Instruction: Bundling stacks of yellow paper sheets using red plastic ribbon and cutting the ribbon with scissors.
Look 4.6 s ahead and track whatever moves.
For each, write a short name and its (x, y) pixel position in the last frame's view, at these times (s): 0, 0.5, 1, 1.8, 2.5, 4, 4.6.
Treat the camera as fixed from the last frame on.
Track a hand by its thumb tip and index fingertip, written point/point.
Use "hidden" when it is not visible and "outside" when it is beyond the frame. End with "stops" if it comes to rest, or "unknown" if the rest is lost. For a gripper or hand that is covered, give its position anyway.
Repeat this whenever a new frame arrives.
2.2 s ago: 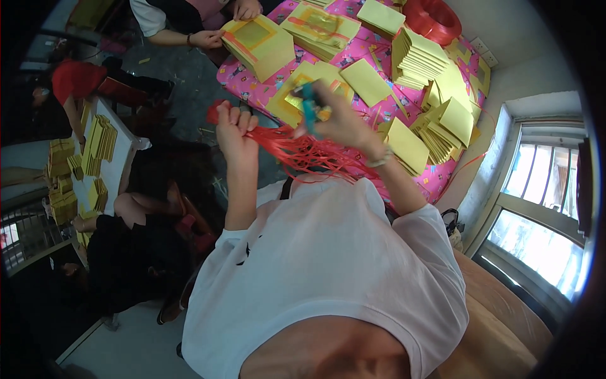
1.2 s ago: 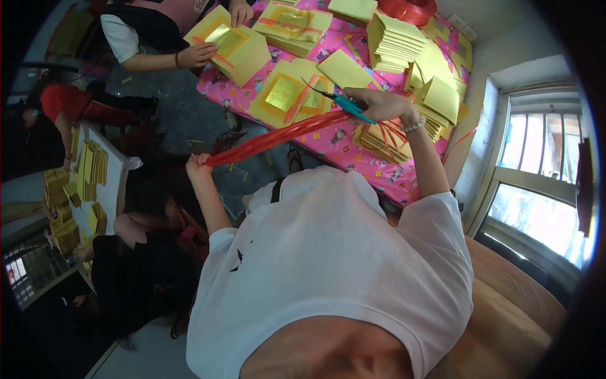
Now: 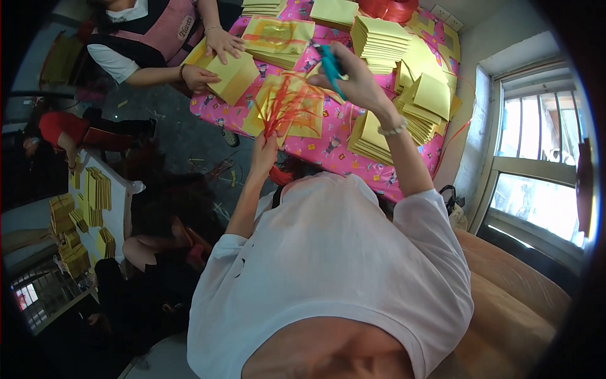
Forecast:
teal-handled scissors: (329, 64) (315, 108) (342, 88) (322, 133) (326, 139) (350, 111) (338, 96)
bunch of red plastic ribbon strips: (274, 128) (302, 109) (321, 115) (293, 123) (299, 102) (271, 113) (281, 109)
left hand: (277, 132)/(282, 134) (303, 133)/(295, 124) (313, 145)/(311, 138) (293, 106)/(300, 108) (297, 69)/(305, 71) (269, 91)/(275, 103) (282, 99)/(286, 111)
right hand: (314, 80)/(326, 66) (296, 116)/(302, 107) (321, 91)/(329, 89) (305, 148)/(320, 129) (315, 142)/(324, 136) (352, 130)/(339, 120) (356, 98)/(326, 116)

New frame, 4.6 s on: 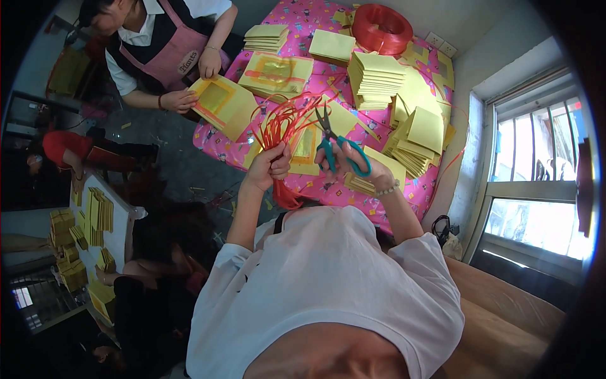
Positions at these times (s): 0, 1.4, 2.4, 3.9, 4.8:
teal-handled scissors: (332, 140) (352, 141) (345, 143) (313, 162) (311, 165)
left hand: (280, 142)/(284, 154) (270, 152)/(276, 170) (267, 146)/(279, 172) (293, 145)/(297, 164) (291, 145)/(296, 164)
right hand: (348, 143)/(321, 159) (377, 140)/(343, 166) (374, 139)/(341, 178) (331, 155)/(307, 186) (323, 159)/(305, 190)

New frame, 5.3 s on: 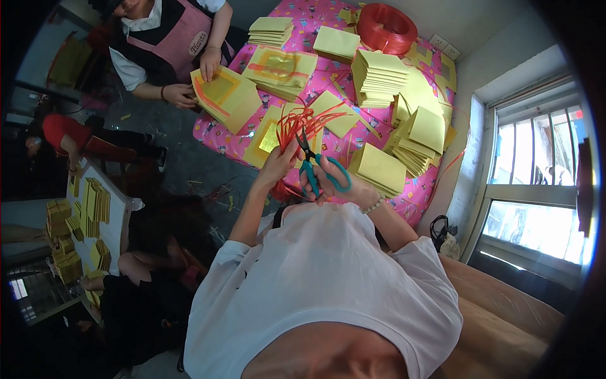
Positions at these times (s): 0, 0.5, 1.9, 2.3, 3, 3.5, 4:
teal-handled scissors: (313, 159) (326, 141) (350, 133) (335, 142) (345, 142) (336, 159) (336, 161)
bunch of red plastic ribbon strips: (288, 144) (294, 147) (292, 158) (298, 162) stops
left hand: (293, 139)/(298, 158) (302, 146)/(303, 164) (303, 169)/(299, 164) (297, 173)/(295, 158) (304, 173)/(299, 159) (294, 161)/(296, 163) (294, 158)/(300, 161)
right hand: (326, 155)/(306, 185) (339, 137)/(316, 165) (378, 129)/(345, 165) (352, 134)/(332, 171) (369, 134)/(342, 171) (347, 154)/(334, 186) (351, 155)/(336, 190)

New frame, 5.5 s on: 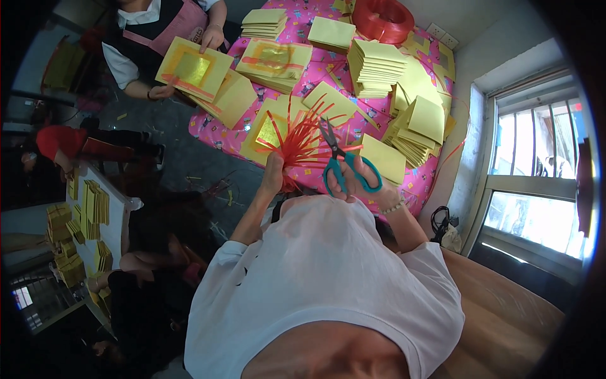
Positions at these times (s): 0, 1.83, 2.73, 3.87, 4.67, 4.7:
teal-handled scissors: (340, 156) (364, 129) (318, 144) (327, 147) stops
bunch of red plastic ribbon strips: (292, 153) (285, 160) (238, 149) (398, 104) (479, 89) (477, 88)
left hand: (278, 153)/(291, 160) (305, 173)/(296, 151) (230, 108)/(237, 122) outside outside outside
right hand: (365, 153)/(340, 187) (376, 126)/(357, 153) (322, 155)/(329, 147) (447, 222)/(438, 225) (492, 116)/(487, 116) (490, 114)/(485, 115)

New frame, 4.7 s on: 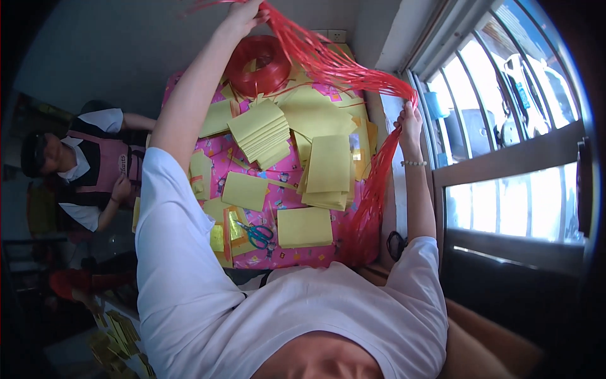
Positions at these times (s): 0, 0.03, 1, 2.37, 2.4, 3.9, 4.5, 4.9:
bunch of red plastic ribbon strips: (379, 83) (377, 82) (376, 112) (353, 106) stops
single red ribbon strip: hidden hidden hidden hidden hidden (309, 228) (285, 348) (230, 302)
left hand: outside outside (255, 171)/(256, 165) (261, 194)/(262, 185) (261, 196)/(262, 187) (201, 201)/(210, 194) (201, 260)/(203, 257) (180, 271)/(188, 268)
right hand: (409, 102)/(404, 107) (407, 101)/(401, 106) (374, 105)/(378, 111) (385, 101)/(384, 96) (384, 102)/(382, 97) (277, 270)/(278, 261) outside (225, 249)/(229, 245)

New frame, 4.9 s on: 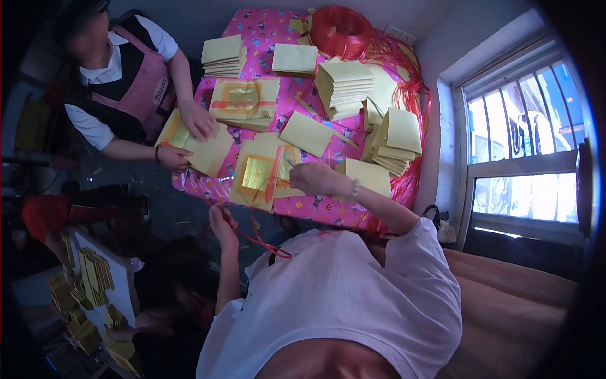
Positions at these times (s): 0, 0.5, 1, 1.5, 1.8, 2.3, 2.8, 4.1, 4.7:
single red ribbon strip: (270, 248) (275, 225) (281, 225) (283, 224) (311, 200) (265, 137) (270, 142) (260, 179) (254, 171)
left hand: (214, 206)/(224, 203) (222, 207)/(232, 205) (237, 205)/(242, 199) (238, 203)/(246, 198) (250, 188)/(257, 182) (266, 143)/(273, 132) (271, 149)/(279, 138) (182, 170)/(189, 154) (184, 242)/(185, 233)
right hand: (294, 183)/(297, 180) (317, 64)/(318, 64) (292, 110)/(290, 107) (298, 74)/(295, 67) (294, 45)/(299, 43) (274, 132)/(275, 130) (278, 142)/(279, 143) (291, 175)/(295, 177) (303, 124)/(315, 128)

